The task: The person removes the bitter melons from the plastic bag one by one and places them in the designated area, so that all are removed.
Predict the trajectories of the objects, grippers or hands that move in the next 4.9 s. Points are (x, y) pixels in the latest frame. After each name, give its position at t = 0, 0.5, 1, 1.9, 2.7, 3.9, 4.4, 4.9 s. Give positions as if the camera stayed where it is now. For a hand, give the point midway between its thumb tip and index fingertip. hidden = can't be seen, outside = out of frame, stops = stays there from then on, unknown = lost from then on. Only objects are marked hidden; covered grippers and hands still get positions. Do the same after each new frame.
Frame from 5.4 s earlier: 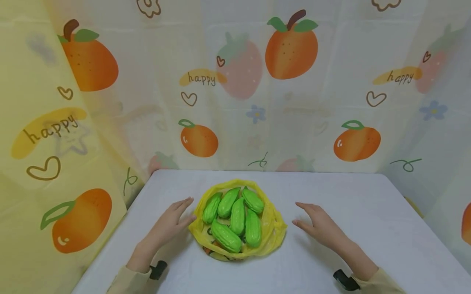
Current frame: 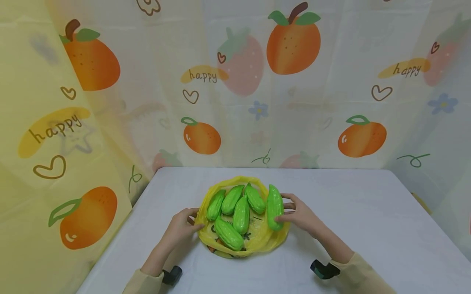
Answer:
green bitter melon: (274, 208) (284, 204) (293, 202) (305, 202) stops
right hand: (272, 205) (281, 201) (290, 199) (302, 200) (307, 200) (306, 199) stops

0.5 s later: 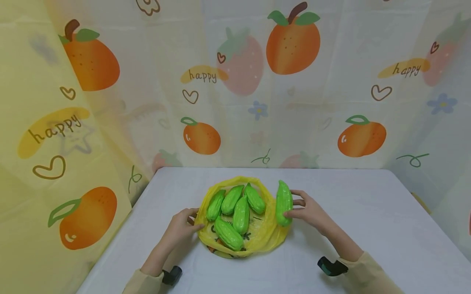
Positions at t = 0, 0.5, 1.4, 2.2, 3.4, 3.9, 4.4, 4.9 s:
green bitter melon: (284, 204) (293, 202) (304, 202) stops
right hand: (281, 201) (290, 199) (302, 200) stops

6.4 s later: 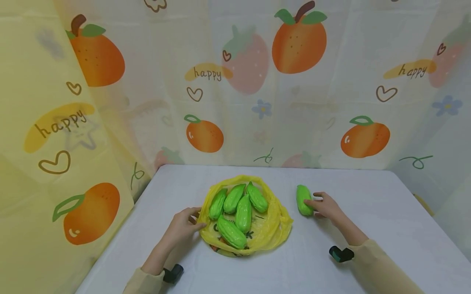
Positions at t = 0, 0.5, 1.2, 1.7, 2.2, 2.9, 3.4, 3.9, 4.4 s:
right hand: (305, 197) (305, 197) (304, 187) (287, 184) (274, 186) (258, 190) (256, 194) (254, 198) (254, 199)

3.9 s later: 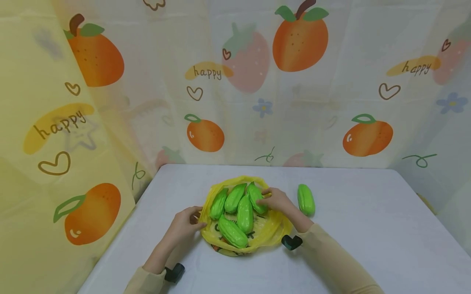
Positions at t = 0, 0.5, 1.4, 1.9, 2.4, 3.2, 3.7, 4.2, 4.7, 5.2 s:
green bitter melon: (257, 198) (257, 200) (259, 201) (260, 202) (265, 201) (281, 197) (291, 194) (298, 193) (304, 192) (312, 190)
right hand: (255, 197) (255, 199) (257, 201) (259, 202) (263, 202) (279, 197) (289, 195) (296, 194) (302, 193) (310, 192)

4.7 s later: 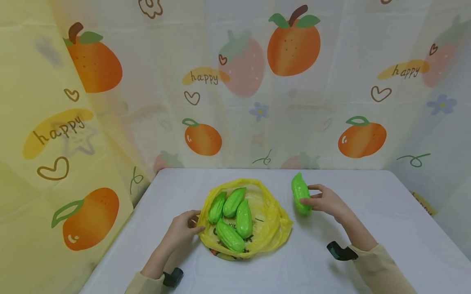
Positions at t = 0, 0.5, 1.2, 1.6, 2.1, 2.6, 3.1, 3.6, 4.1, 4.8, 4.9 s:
green bitter melon: (301, 193) (309, 191) (317, 192) (320, 195) (322, 198) stops
right hand: (299, 194) (306, 193) (314, 194) (317, 196) (320, 199) stops

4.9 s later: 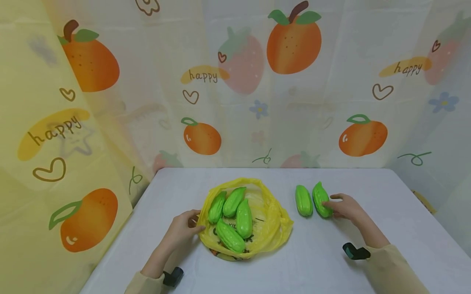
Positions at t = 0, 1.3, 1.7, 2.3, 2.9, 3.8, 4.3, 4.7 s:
right hand: (323, 200) (304, 193) (292, 193) (275, 197) (259, 202) (244, 211) (241, 214) (240, 215)

